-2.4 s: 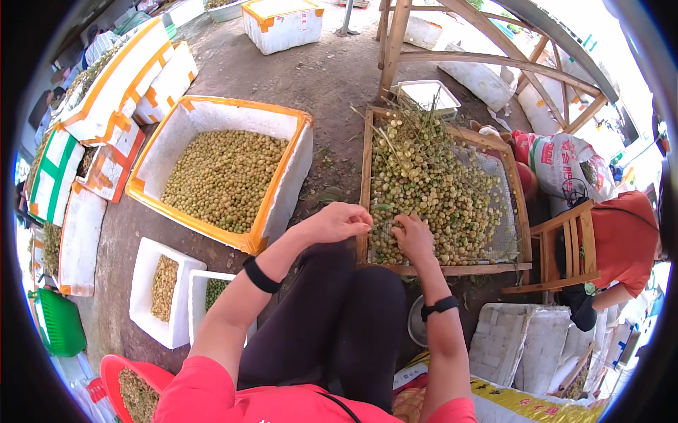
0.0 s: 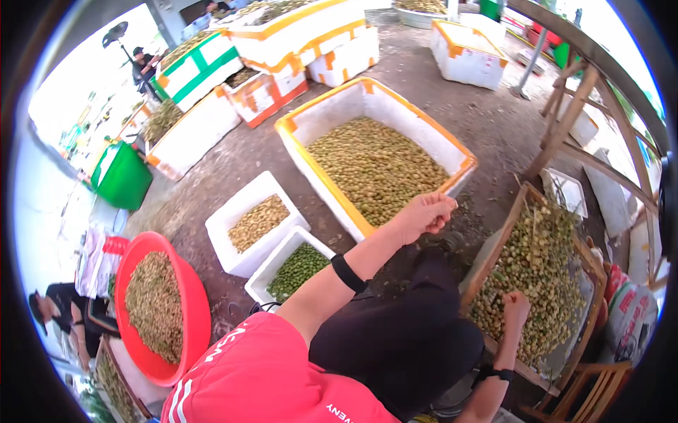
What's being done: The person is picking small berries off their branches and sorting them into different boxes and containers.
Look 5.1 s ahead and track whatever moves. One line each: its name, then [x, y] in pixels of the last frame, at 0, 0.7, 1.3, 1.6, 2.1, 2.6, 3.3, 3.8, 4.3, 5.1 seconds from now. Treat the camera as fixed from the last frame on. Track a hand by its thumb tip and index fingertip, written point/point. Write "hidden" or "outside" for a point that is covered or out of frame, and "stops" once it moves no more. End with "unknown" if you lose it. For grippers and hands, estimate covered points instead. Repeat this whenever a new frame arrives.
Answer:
handful of yellowish berries: [438, 221] [362, 182] hidden hidden hidden hidden hidden hidden hidden hidden
left hand: [446, 209]/[446, 210] [336, 168]/[357, 164] [506, 294]/[511, 289] [504, 300]/[506, 297] [501, 307]/[502, 304] [506, 298]/[510, 297] [507, 287]/[512, 283] [503, 302]/[511, 284] [485, 288]/[496, 281] [512, 301]/[517, 300]
right hand: [505, 297]/[510, 297] [521, 305]/[517, 311] [509, 317]/[504, 317] [483, 357]/[485, 354] [514, 307]/[510, 312] [486, 346]/[486, 348] [525, 318]/[521, 315] [502, 308]/[503, 309] [516, 309]/[518, 307] [523, 311]/[524, 314]

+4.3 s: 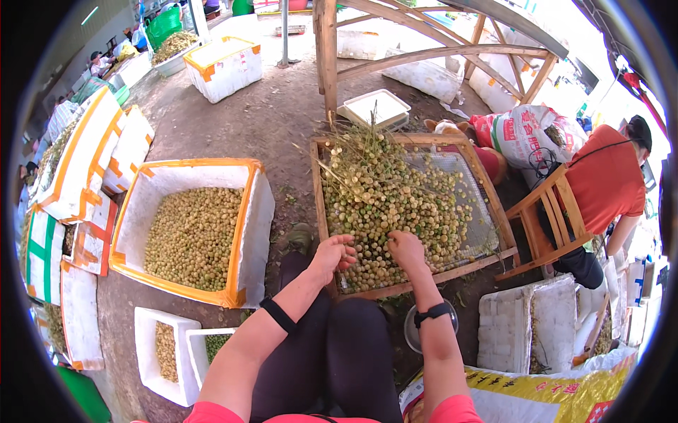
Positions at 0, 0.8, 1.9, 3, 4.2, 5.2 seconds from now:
handful of yellowish berries: [344, 259] hidden [339, 244] hidden hidden hidden
left hand: [343, 255]/[350, 239] [376, 244]/[381, 238] [323, 224]/[341, 222] [209, 236]/[217, 229] [363, 251]/[368, 255] [365, 244]/[373, 251]
right hand: [392, 241]/[393, 237] [399, 238]/[403, 239] [385, 250]/[384, 239] [421, 239]/[427, 243] [402, 251]/[404, 250] [393, 246]/[392, 241]

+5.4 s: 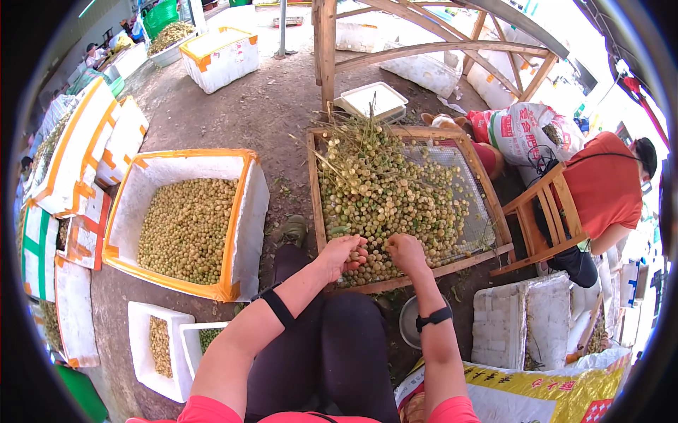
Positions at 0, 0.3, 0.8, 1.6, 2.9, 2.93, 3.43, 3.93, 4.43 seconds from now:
handful of yellowish berries: [353, 257] [354, 258] [355, 259] [303, 266] [155, 292] [151, 297] hidden hidden hidden
left hand: [356, 235]/[365, 243] [353, 232]/[367, 245] [364, 238]/[367, 245] [298, 244]/[307, 261] [133, 293]/[146, 282] [131, 302]/[143, 292] [167, 252]/[164, 246] [368, 236]/[374, 236] [363, 231]/[376, 243]
right hand: [388, 246]/[392, 241] [374, 249]/[374, 240] [375, 248]/[381, 243] [369, 253]/[367, 252] [402, 318]/[402, 311] [401, 316]/[402, 311] [410, 257]/[410, 254] [400, 255]/[401, 251] [393, 236]/[389, 236]

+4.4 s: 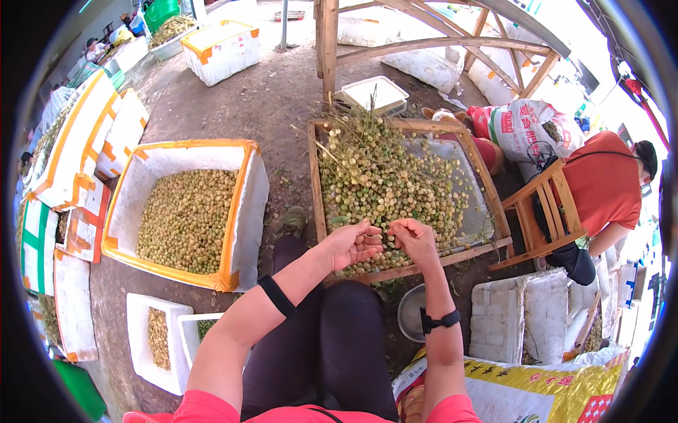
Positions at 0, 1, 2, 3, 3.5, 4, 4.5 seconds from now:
handful of yellowish berries: hidden [376, 230] [202, 221] hidden hidden hidden hidden
left hand: [364, 221]/[377, 234] [371, 228]/[374, 231] [190, 206]/[205, 203] [194, 234]/[194, 228] [202, 248]/[202, 243] [201, 248]/[201, 247] [204, 245]/[206, 242]
right hand: [395, 227]/[391, 226] [396, 233]/[396, 229] [388, 229]/[387, 231] [422, 228]/[421, 225] [416, 240]/[415, 237] stops

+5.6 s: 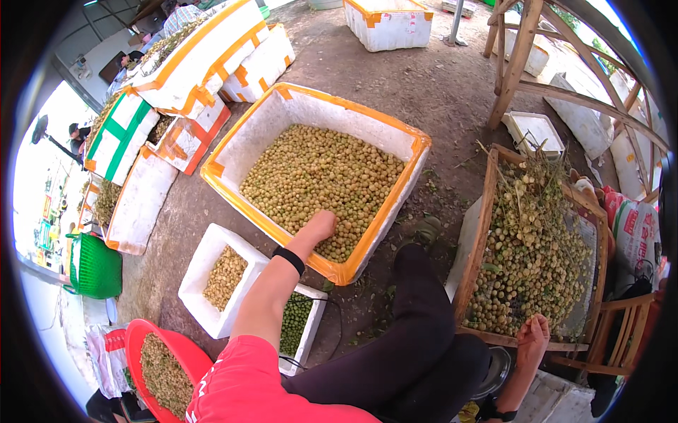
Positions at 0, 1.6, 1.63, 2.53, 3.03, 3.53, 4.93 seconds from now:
left hand: [332, 230]/[332, 227] [224, 259]/[219, 251] [223, 267]/[212, 257] [505, 296]/[516, 280] [517, 295]/[516, 289] [518, 283]/[516, 298] [493, 277]/[495, 281]
right hand: [536, 319]/[538, 316] [539, 324]/[538, 319] [535, 320]/[533, 316] [494, 362]/[495, 355] [510, 316]/[511, 315] [520, 306]/[521, 302] [524, 313]/[522, 302]

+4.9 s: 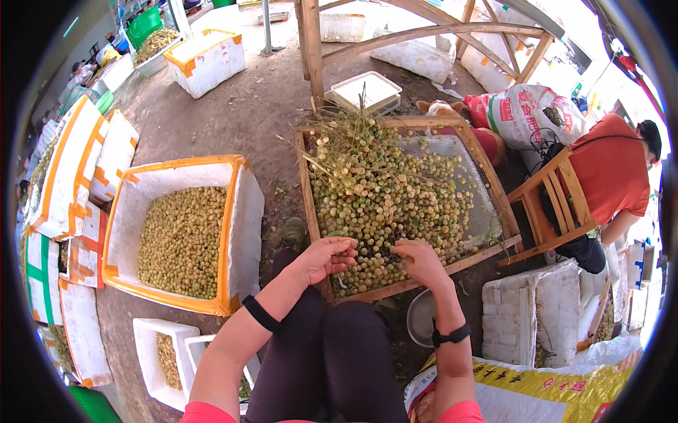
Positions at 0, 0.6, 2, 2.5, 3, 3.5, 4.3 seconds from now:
handful of yellow-green berries: [337, 258] hidden hidden hidden hidden hidden [360, 253]
left hand: [348, 241]/[356, 243] [366, 243]/[372, 244] [366, 246]/[369, 249] [363, 249]/[363, 257] [362, 246]/[367, 246] [363, 244]/[367, 243] [362, 238]/[375, 238]
right hand: [412, 253]/[401, 245] [412, 246]/[409, 242] [394, 238]/[399, 235] [367, 260]/[372, 257] [416, 276]/[412, 272] [426, 248]/[427, 243] [398, 293]/[395, 290]

